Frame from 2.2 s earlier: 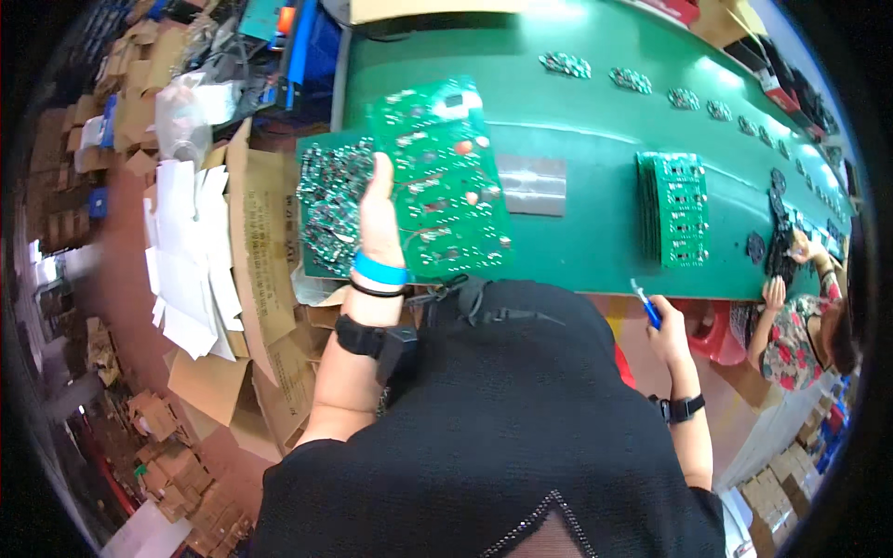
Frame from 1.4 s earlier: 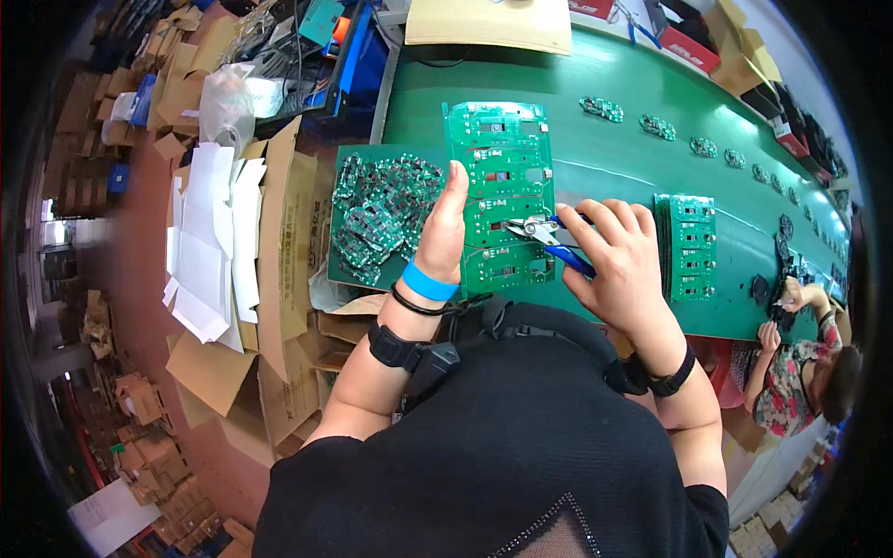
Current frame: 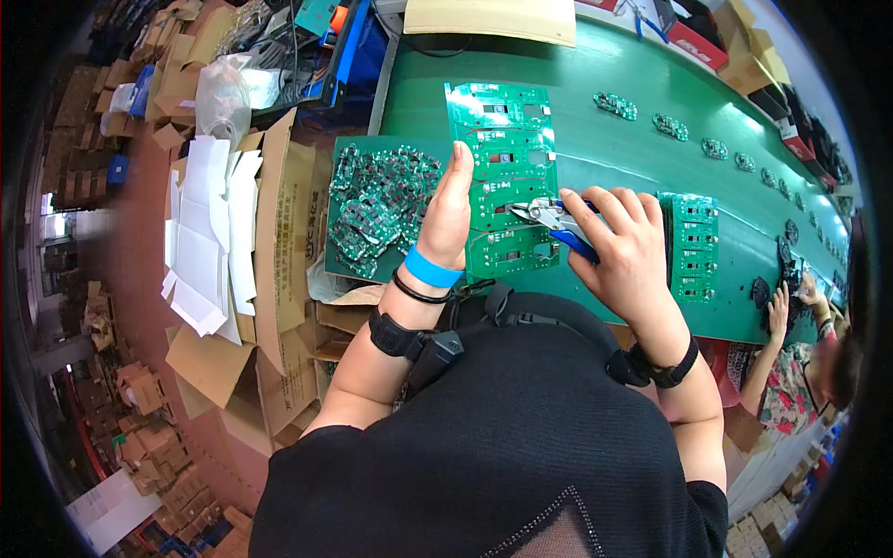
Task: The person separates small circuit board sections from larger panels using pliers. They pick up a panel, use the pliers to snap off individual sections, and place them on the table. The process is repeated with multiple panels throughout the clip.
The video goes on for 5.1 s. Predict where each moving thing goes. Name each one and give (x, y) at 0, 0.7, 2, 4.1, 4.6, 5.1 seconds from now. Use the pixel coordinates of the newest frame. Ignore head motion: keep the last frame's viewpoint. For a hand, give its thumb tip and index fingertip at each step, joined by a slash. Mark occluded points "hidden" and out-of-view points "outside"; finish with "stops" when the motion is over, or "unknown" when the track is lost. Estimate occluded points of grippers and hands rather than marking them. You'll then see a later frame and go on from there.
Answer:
blue-handled cutting pliers: (553, 219) (592, 199) (537, 263) (627, 252) stops
green circuit board panel: (505, 180) (497, 202) (497, 179) (525, 167) (569, 195) (568, 199)
left hand: (459, 142)/(518, 136) (443, 159)/(509, 152) (446, 140)/(508, 136) (523, 148)/(530, 131) (562, 193)/(566, 185) (566, 202)/(561, 193)
right hand: (579, 252)/(571, 197) (600, 227)/(601, 185) (577, 286)/(563, 234) (610, 280)/(622, 284) (619, 330)/(628, 334) (575, 264)/(562, 242)

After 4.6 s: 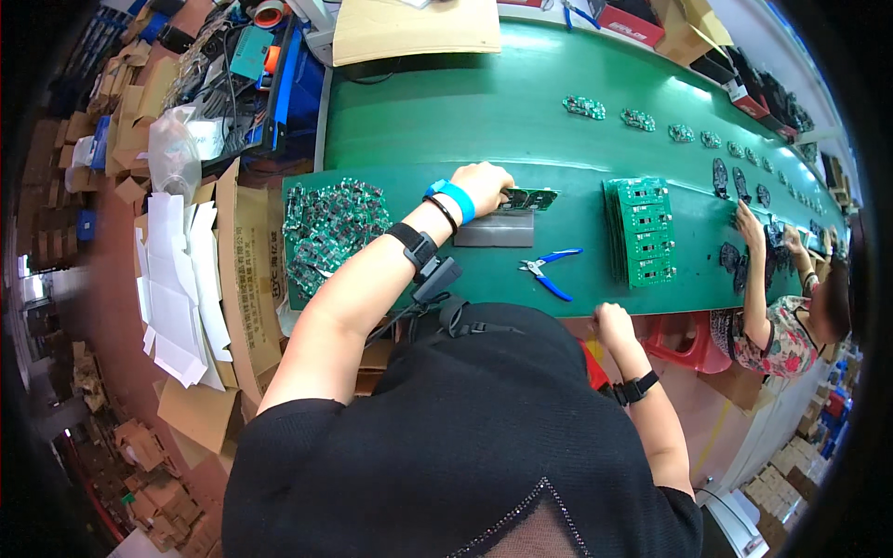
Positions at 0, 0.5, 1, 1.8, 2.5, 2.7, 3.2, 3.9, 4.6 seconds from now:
green circuit board panel: (513, 199) (513, 204) (491, 186) (474, 205) (491, 204) (492, 201) (491, 191) hidden hidden
small green circuit board: hidden hidden hidden hidden hidden hidden hidden (465, 147) (500, 98)
small green circuit board: hidden hidden hidden hidden hidden hidden hidden (446, 170) (497, 130)
small green circuit board: hidden hidden hidden hidden hidden hidden hidden (539, 187) (555, 107)
small green circuit board: hidden hidden hidden hidden hidden hidden hidden (576, 207) (581, 135)
left hand: (506, 199)/(509, 190) (511, 207)/(506, 199) (499, 177)/(495, 173) (483, 175)/(482, 185) (485, 206)/(483, 203) (484, 211)/(483, 197) (482, 191)/(483, 176) (454, 145)/(453, 144) (491, 108)/(474, 98)
right hand: (589, 321)/(599, 324) (531, 265)/(515, 246) (543, 213)/(547, 213) (555, 245)/(559, 218) (515, 207)/(515, 198) (516, 201)/(520, 192) (516, 184)/(515, 166) (542, 174)/(533, 161) (562, 100)/(553, 93)

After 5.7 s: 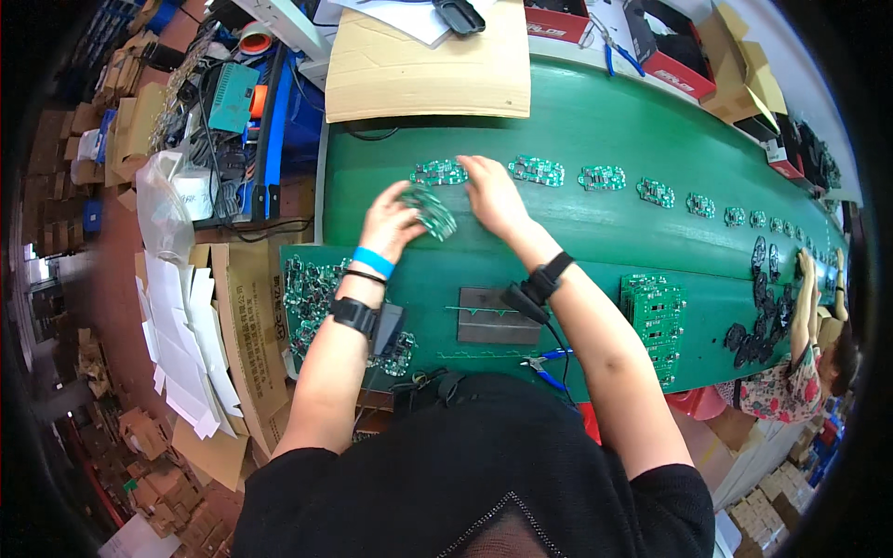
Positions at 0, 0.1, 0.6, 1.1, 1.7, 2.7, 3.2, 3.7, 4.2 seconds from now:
blue-handled cutting pliers: (541, 367) (541, 367) (541, 367) (541, 367) (541, 367) (544, 355) (527, 371) (493, 367) (499, 361)
green circuit board panel: (657, 325) (657, 325) (657, 325) (657, 325) (659, 317) (410, 316) (449, 352) (451, 364) (452, 362)
small green circuit board: (441, 173) (432, 173) (481, 183) stops
small green circuit board: (430, 213) (387, 192) (390, 174) (410, 190) stops
small green circuit board: (537, 170) (537, 170) (529, 171) (568, 199) stops
thin green board edge strip: (486, 310) (486, 310) (486, 310) (486, 310) (505, 345) hidden hidden hidden hidden
left hand: (415, 211)/(408, 181) (375, 199)/(363, 177) (387, 181)/(364, 169) (440, 233)/(437, 225) (460, 331)/(459, 323) (373, 310)/(416, 295) (402, 341)/(455, 320) (414, 363)/(447, 324) (418, 361)/(448, 325)
right hand: (469, 185)/(461, 158) (452, 190)/(440, 160) (530, 184)/(538, 145) (608, 277)/(613, 262) (636, 351)/(689, 320) (560, 370)/(560, 337) (551, 381)/(555, 340) (529, 370)/(531, 335) (537, 369)/(535, 328)

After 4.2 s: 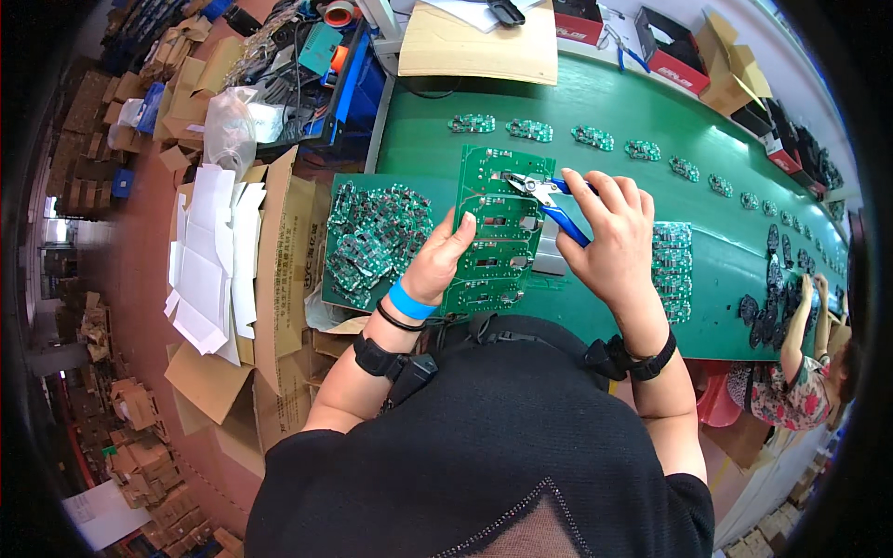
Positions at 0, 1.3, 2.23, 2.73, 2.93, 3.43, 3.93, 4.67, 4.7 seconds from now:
blue-handled cutting pliers: (546, 194) (549, 211) (527, 214) (525, 212) (527, 212) (530, 212) (530, 208) (554, 202) (552, 204)
green circuit board panel: (498, 230) (464, 226) (487, 211) (489, 210) (490, 210) (492, 209) (492, 206) (471, 209) (469, 210)
left hand: (471, 212)/(497, 197) (420, 194)/(481, 184) (445, 186)/(485, 178) unknown
right hand: (575, 229)/(572, 171) (570, 242)/(573, 200) (556, 245)/(555, 191) (557, 248)/(556, 189) (558, 246)/(557, 188) (561, 244)/(559, 188) (561, 241)/(557, 184) (573, 233)/(573, 187) (573, 234)/(573, 189)

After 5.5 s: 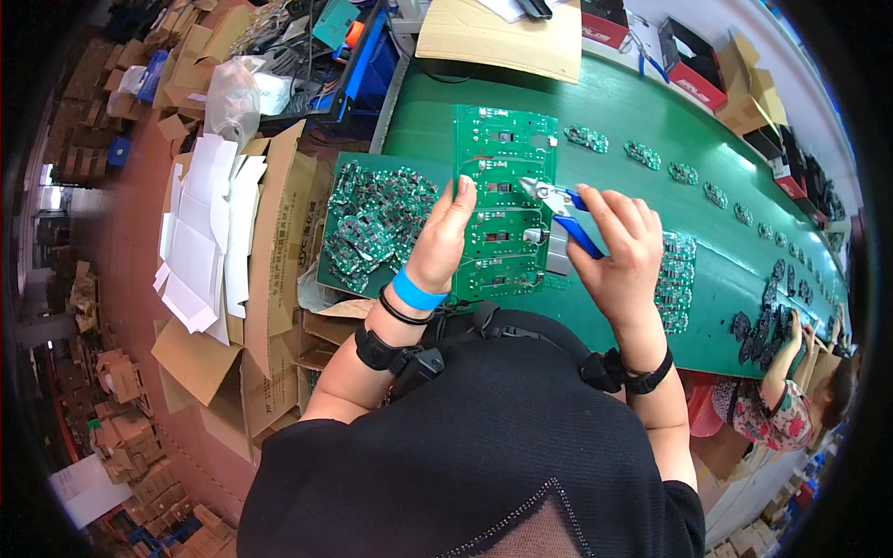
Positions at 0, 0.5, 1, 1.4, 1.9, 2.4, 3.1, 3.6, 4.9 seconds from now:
blue-handled cutting pliers: (560, 204) (564, 210) (561, 227) (534, 229) (535, 230) (540, 227) (555, 204) (532, 250) (528, 246)
green circuit board panel: (504, 201) (475, 207) (485, 191) (490, 180) (490, 178) (494, 180) (467, 200) (473, 166) (473, 159)
left hand: (464, 173)/(504, 167) (429, 167)/(498, 159) (431, 148)/(502, 145) (442, 145)/(490, 137) (443, 146)/(485, 135) (448, 146)/(494, 141) (417, 164)/(487, 155) (419, 127)/(483, 121) (427, 122)/(477, 113)
right hand: (581, 237)/(585, 189) (580, 242)/(587, 199) (587, 260)/(593, 202) (562, 261)/(563, 203) (561, 261)/(562, 204) (564, 257)/(564, 205) (573, 235)/(579, 190) (563, 279)/(555, 220) (559, 275)/(551, 215)

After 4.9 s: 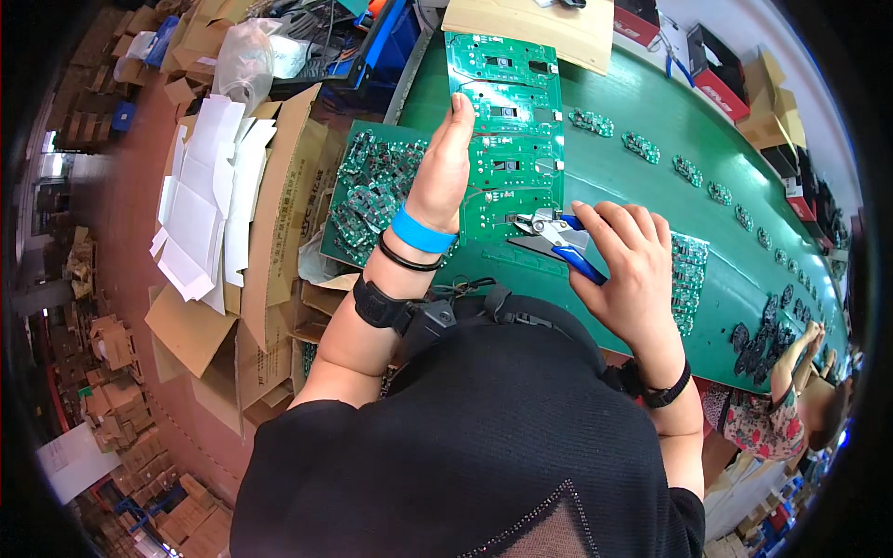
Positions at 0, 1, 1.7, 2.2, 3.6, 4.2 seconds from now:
blue-handled cutting pliers: (555, 234) (610, 209) (583, 283) (583, 305) stops
green circuit board panel: (507, 138) (497, 152) (490, 193) (524, 216) (569, 210) (545, 197)
left hand: (463, 94)/(514, 91) (441, 110)/(510, 109) (446, 148)/(516, 156) (483, 158)/(549, 180) (573, 202)/(564, 190) (564, 166)/(553, 179)
right hand: (583, 268)/(583, 206) (619, 241)/(630, 197) (592, 302)/(601, 268) (575, 241)/(583, 217) (576, 270)/(565, 253) (598, 226)/(592, 232)

